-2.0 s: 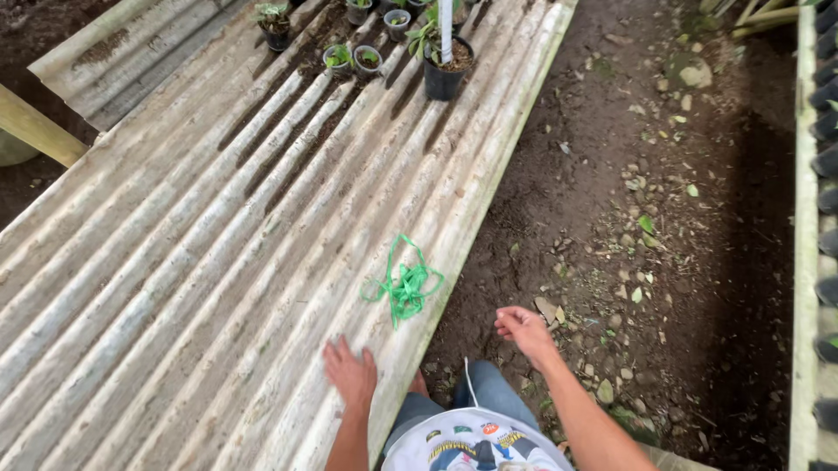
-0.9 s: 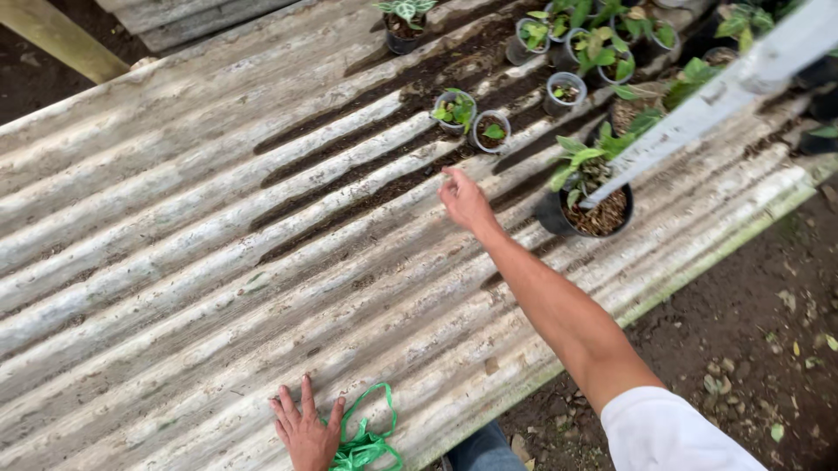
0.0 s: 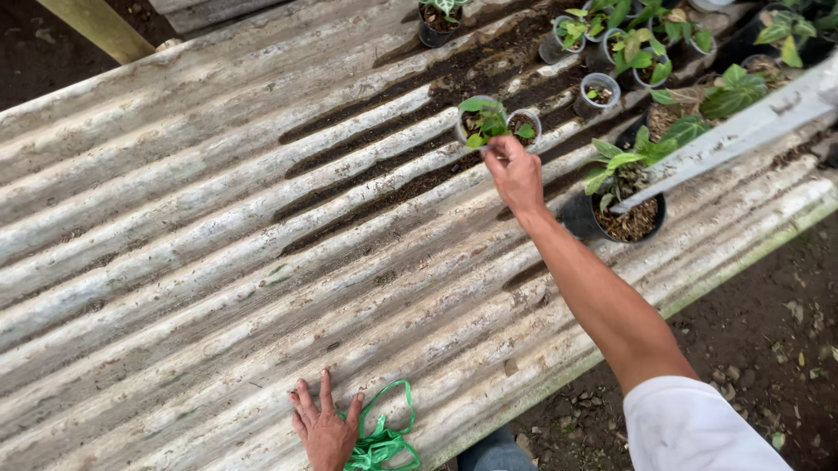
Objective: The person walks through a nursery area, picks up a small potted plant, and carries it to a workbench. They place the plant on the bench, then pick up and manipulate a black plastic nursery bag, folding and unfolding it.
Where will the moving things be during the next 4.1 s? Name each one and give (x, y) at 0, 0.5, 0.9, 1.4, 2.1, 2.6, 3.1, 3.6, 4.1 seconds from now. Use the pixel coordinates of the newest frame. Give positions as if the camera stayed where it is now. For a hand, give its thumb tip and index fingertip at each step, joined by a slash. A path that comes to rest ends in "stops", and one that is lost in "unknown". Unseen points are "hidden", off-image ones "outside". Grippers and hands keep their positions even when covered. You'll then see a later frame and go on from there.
clear plastic cup with green seedling: (481, 124) (482, 380) outside outside hidden hidden hidden outside outside
left hand: (362, 394)/(323, 368) (364, 359)/(323, 335) outside/(382, 416) outside outside outside outside outside outside/(471, 444)
right hand: (485, 150)/(486, 143) (506, 329)/(512, 319) outside outside outside outside outside outside outside

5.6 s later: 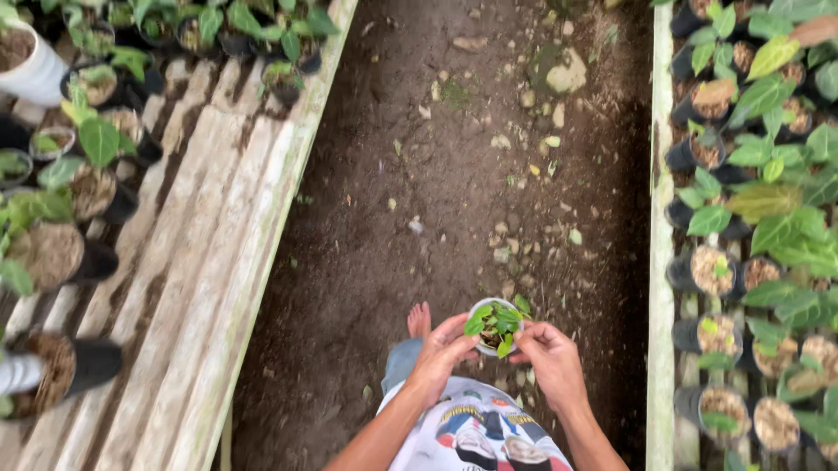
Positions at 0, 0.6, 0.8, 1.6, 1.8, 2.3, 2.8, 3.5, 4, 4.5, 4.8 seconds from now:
clear plastic cup with green seedling: (495, 327) (530, 188) (527, 133) (521, 22) outside outside outside outside outside outside outside
left hand: (474, 335)/(475, 315) (516, 197)/(512, 185) (515, 139)/(509, 133) (510, 27)/(501, 28) (507, 1)/(497, 2) outside outside outside outside outside outside
right hand: (519, 335)/(515, 341) (552, 193)/(550, 199) (553, 132)/(551, 140) (540, 19)/(539, 25) outside/(533, 2) outside outside outside outside outside outside

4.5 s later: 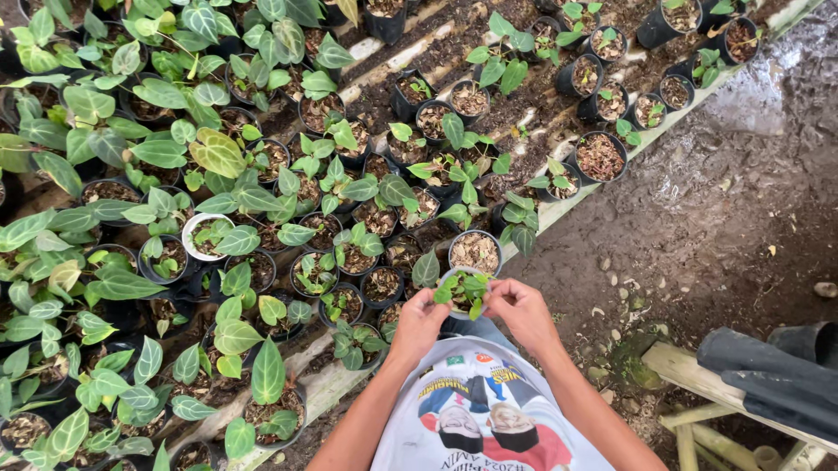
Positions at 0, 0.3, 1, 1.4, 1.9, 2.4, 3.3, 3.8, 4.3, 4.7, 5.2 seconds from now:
clear plastic cup with green seedling: (463, 293) (465, 284) (467, 283) (465, 283) (464, 285) (461, 286) (455, 289) (457, 285) (458, 285) (454, 281) (460, 271)
left hand: (449, 304)/(450, 300) (453, 297)/(453, 293) (454, 293)/(454, 292) (451, 294)/(448, 299) (449, 296)/(448, 299) (448, 296)/(446, 298) (441, 301)/(439, 301) (443, 297)/(443, 297) (445, 295)/(444, 296) (440, 294)/(440, 293) (414, 289)/(409, 285)
right hand: (488, 297)/(491, 303) (491, 286)/(493, 290) (491, 287)/(492, 291) (488, 285)/(488, 289) (487, 287)/(488, 291) (485, 289)/(486, 293) (479, 293)/(480, 298) (481, 289)/(483, 294) (482, 286)/(483, 291) (476, 283)/(478, 287) (479, 273)/(479, 277)

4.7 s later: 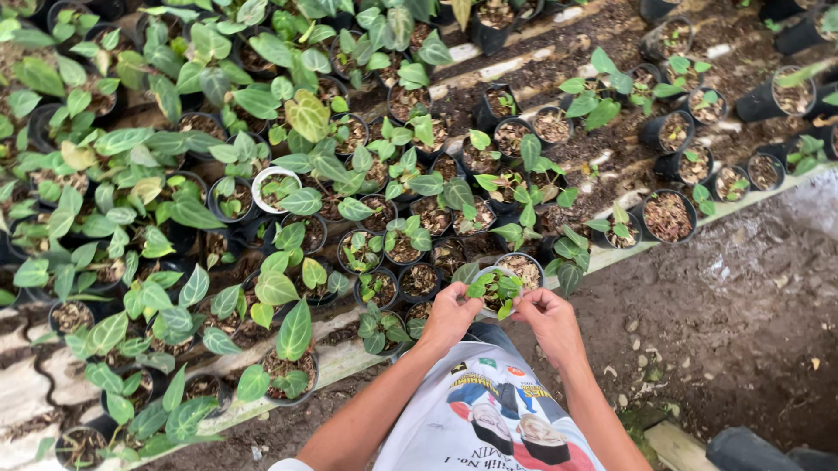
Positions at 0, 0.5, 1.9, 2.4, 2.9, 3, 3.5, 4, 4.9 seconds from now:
clear plastic cup with green seedling: (496, 292) (505, 284) (501, 296) (509, 298) (513, 298) (514, 297) (502, 287) (502, 259) (551, 322)
small black pot with broad-leaved plant: (245, 156) (245, 156) (245, 156) (245, 156) (245, 156) (255, 154) (235, 143) (288, 105) (588, 190)
left hand: (480, 301)/(479, 300) (458, 288)/(453, 283) (294, 193)/(279, 175) (226, 166)/(226, 163) (240, 167)/(244, 169) (238, 167)/(241, 169) (220, 165)/(225, 170) (272, 134)/(271, 129) (483, 156)/(491, 156)
right hand: (518, 300)/(518, 304) (523, 291)/(522, 295) (523, 301)/(523, 306) (531, 305)/(530, 309) (537, 304)/(535, 309) (537, 303)/(535, 308) (525, 293)/(524, 297) (527, 260)/(527, 264) (581, 297)/(588, 223)

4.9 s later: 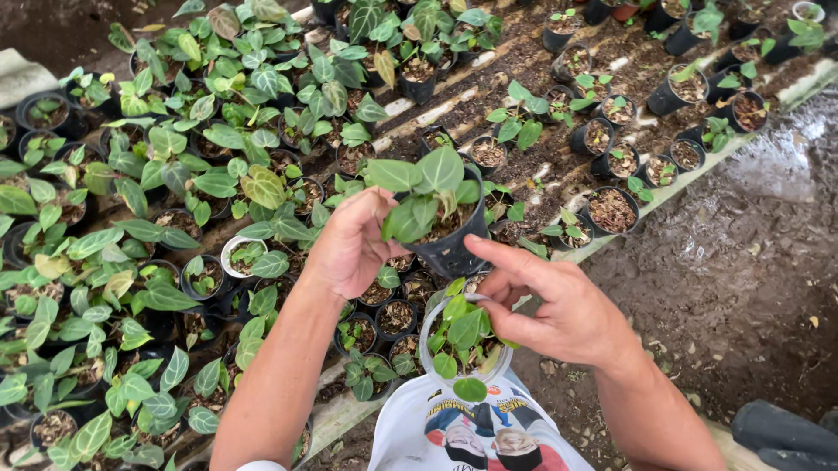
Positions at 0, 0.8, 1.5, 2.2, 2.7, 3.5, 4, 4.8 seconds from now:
clear plastic cup with green seedling: (465, 339) (560, 359) (553, 363) (523, 373) (597, 349) (761, 367) (826, 346) outside
small black pot with broad-leaved plant: (443, 216) (534, 232) (529, 247) (507, 267) (509, 310) (741, 387) (816, 366) outside
left hand: (383, 201)/(392, 199) (536, 284)/(494, 287) (546, 300)/(507, 293) (481, 276)/(474, 277) (486, 303)/(483, 295) (727, 361)/(757, 352) (809, 343)/(824, 341) outside
right hand: (492, 309)/(473, 242) (576, 339)/(608, 262) (572, 340)/(570, 268) (553, 357)/(549, 294) (622, 358)/(623, 337) (767, 379)/(781, 367) (835, 360)/outside (773, 418)/(763, 416)

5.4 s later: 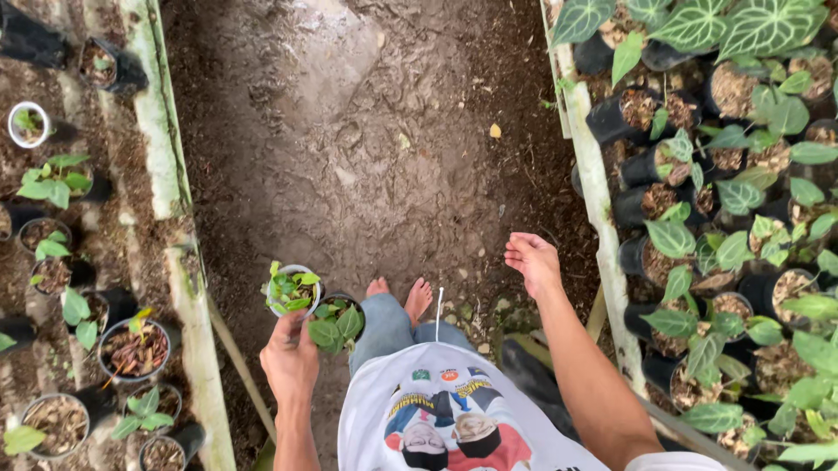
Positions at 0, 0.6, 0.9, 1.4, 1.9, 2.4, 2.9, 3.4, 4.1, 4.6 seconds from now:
clear plastic cup with green seedling: (293, 292) (304, 180) (324, 116) outside outside outside outside outside outside outside
small black pot with broad-leaved plant: (338, 322) (342, 218) (359, 156) (434, 8) outside outside outside outside outside outside
left hand: (309, 321)/(304, 312) (315, 210)/(310, 204) (333, 146)/(328, 139) (407, 1)/(400, 0) outside outside outside outside outside outside
right hand: (512, 239)/(511, 237) (524, 195)/(523, 188) (526, 170)/(523, 168) outside outside outside outside outside outside outside

